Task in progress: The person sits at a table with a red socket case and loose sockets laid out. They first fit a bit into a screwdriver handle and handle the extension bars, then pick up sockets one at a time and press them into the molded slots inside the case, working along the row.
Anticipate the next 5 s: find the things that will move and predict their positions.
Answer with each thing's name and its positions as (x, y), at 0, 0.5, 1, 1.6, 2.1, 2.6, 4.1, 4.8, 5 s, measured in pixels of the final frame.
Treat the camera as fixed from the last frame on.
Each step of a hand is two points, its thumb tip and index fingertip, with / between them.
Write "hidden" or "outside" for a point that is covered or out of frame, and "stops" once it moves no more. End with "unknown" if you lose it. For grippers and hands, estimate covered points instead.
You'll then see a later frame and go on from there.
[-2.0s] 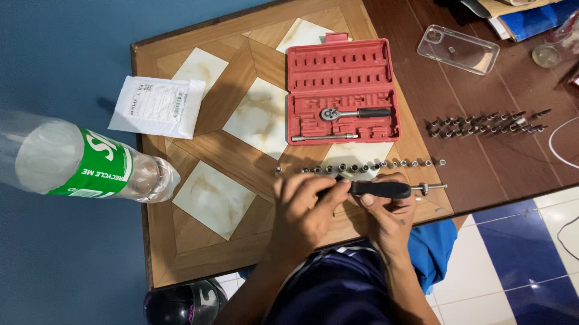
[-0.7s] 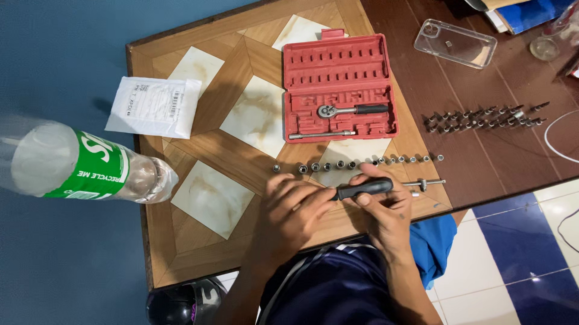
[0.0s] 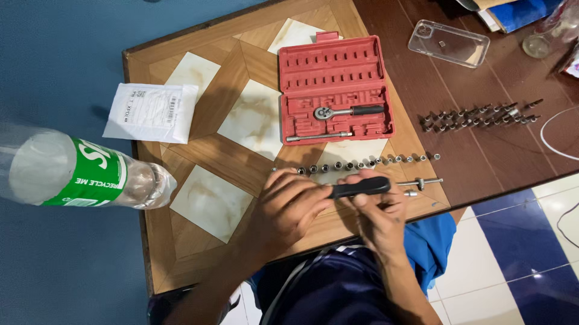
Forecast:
black-handled socket screwdriver: (346, 190) (380, 172) (362, 167) (378, 158) (352, 187) (351, 192) (356, 192) (350, 192) (349, 192)
small black cleaning brush: hidden (338, 172) (336, 167) (333, 162) hidden hidden (322, 158) stops
left hand: (326, 206)/(323, 189) (339, 185)/(340, 173) (343, 179)/(340, 167) (334, 176)/(336, 163) (349, 203)/(359, 176) (354, 212)/(359, 181) (322, 174)/(337, 156) (330, 181)/(347, 170) (332, 185)/(350, 171)
right hand: (361, 197)/(366, 175) (392, 181)/(401, 161) (368, 173)/(373, 157) (397, 159)/(394, 148) (368, 166)/(342, 161) (361, 169)/(344, 175) (363, 172)/(350, 159) (369, 174)/(349, 165) (364, 180)/(349, 163)

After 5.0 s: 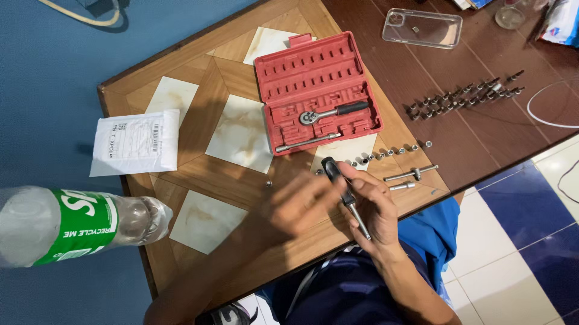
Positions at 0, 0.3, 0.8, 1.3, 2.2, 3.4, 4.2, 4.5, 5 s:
black-handled socket screwdriver: (347, 198) (349, 195) (344, 195) (343, 192) (343, 203) (335, 194) (333, 185) (334, 186) (340, 186)
small black cleaning brush: (310, 168) (309, 167) hidden hidden (314, 184) (305, 164) (303, 161) (302, 160) (315, 166)
left hand: (328, 196)/(344, 180) (307, 186)/(323, 164) (324, 192)/(335, 174) (337, 207)/(349, 185) (319, 177)/(327, 163) (311, 183)/(323, 160) (307, 177)/(327, 158) (303, 175)/(321, 152) (322, 193)/(333, 175)
right hand: (360, 183)/(343, 167) (357, 187)/(346, 157) (352, 181)/(338, 159) (354, 187)/(346, 159) (340, 199)/(338, 182) (346, 192)/(341, 162) (330, 199)/(344, 152) (333, 200)/(345, 155) (338, 193)/(336, 154)

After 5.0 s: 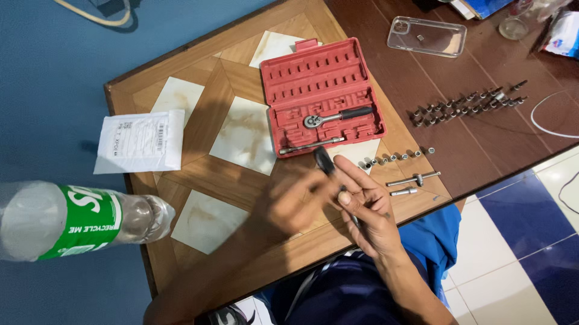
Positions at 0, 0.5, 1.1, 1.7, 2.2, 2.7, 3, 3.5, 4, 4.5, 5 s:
black-handled socket screwdriver: (340, 188) (342, 182) (370, 177) (373, 179) (367, 183) (363, 187) (369, 182) (362, 187) (361, 187) (357, 192) (357, 192)
small black cleaning brush: (316, 166) (329, 172) (328, 181) (323, 181) (321, 185) (328, 191) (318, 189) (314, 175) (287, 148) (309, 165) (315, 167)
left hand: (323, 194)/(334, 175) (324, 188)/(332, 174) (336, 196)/(339, 186) (324, 200)/(329, 189) (322, 196)/(321, 189) (328, 208)/(329, 196) (314, 201)/(317, 194) (315, 191)/(319, 181) (301, 159)/(305, 145) (309, 176)/(322, 161) (313, 178)/(328, 163)
right hand: (338, 194)/(336, 155) (343, 198)/(349, 162) (365, 188)/(377, 170) (368, 190)/(383, 170) (361, 192)/(373, 170) (355, 197)/(370, 178) (365, 194)/(378, 173) (357, 193)/(374, 180) (369, 191)/(374, 197) (365, 194)/(368, 201) (361, 196)/(366, 200)

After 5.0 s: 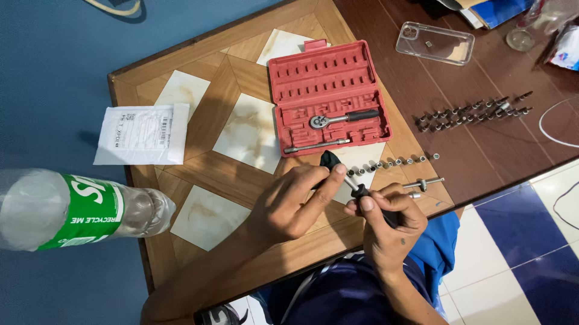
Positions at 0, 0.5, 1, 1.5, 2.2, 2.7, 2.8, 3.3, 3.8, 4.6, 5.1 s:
black-handled socket screwdriver: (364, 195) (361, 194) (362, 197) (361, 195) (360, 191) (359, 194) (361, 194) (359, 191) (352, 184) (351, 191) (349, 195)
small black cleaning brush: (326, 167) (347, 180) (347, 180) (343, 174) (334, 170) (342, 182) (326, 169) (323, 166) (339, 177) (340, 178) (326, 160)
left hand: (322, 178)/(340, 164) (342, 203)/(355, 187) (335, 199)/(354, 185) (326, 189)/(347, 176) (325, 184)/(347, 171) (333, 191)/(356, 180) (326, 178)/(342, 165) (320, 177)/(339, 163) (332, 185)/(346, 168) (331, 193)/(347, 178) (334, 183)/(341, 165)
right hand: (367, 200)/(372, 203) (359, 202)/(372, 207) (359, 206)/(373, 211) (357, 203)/(368, 214) (355, 202)/(366, 222) (353, 205)/(365, 228) (355, 204)/(367, 228) (362, 205)/(377, 205) (358, 201)/(364, 184) (368, 198)/(355, 197) (368, 202)/(360, 208)

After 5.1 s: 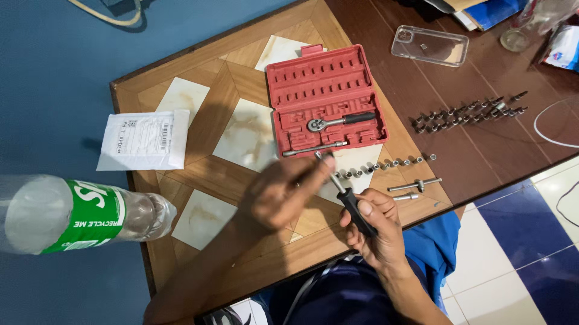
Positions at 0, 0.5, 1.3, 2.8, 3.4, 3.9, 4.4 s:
black-handled socket screwdriver: (346, 197) (346, 197) (346, 195) (349, 185) (352, 185) (354, 185) (358, 188)
small black cleaning brush: (321, 162) (315, 160) (323, 164) (341, 187) (354, 203) (366, 217) hidden
left hand: (330, 185)/(335, 167) (319, 175)/(330, 157) (322, 182)/(334, 163) (345, 214)/(356, 192) (358, 229)/(371, 211) (367, 229)/(378, 212) (350, 226)/(367, 205)
right hand: (366, 203)/(358, 209) (364, 202)/(354, 207) (364, 200)/(358, 209) (367, 187)/(357, 190) (369, 189)/(351, 186) (380, 187)/(360, 187) (373, 185)/(364, 188)

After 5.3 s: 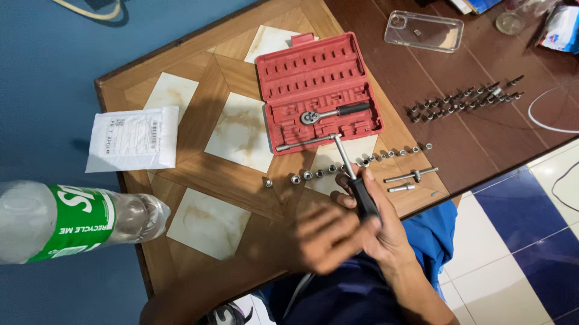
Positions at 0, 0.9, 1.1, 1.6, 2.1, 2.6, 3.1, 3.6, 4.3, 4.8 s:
black-handled socket screwdriver: (356, 184) (354, 186) (355, 187) (356, 192) (360, 195) (360, 192) (359, 197) (359, 194) (364, 201) (361, 203)
small black cleaning brush: hidden (342, 181) (349, 193) (369, 222) hidden hidden hidden hidden (353, 200) (367, 234)
left hand: (361, 231)/(375, 214) (336, 203)/(347, 184) (351, 231)/(367, 215) (369, 232)/(380, 217) (355, 222)/(366, 205) (352, 214)/(367, 198) (359, 226)/(368, 203) (358, 241)/(371, 222) (348, 220)/(358, 201) (363, 245)/(373, 236)

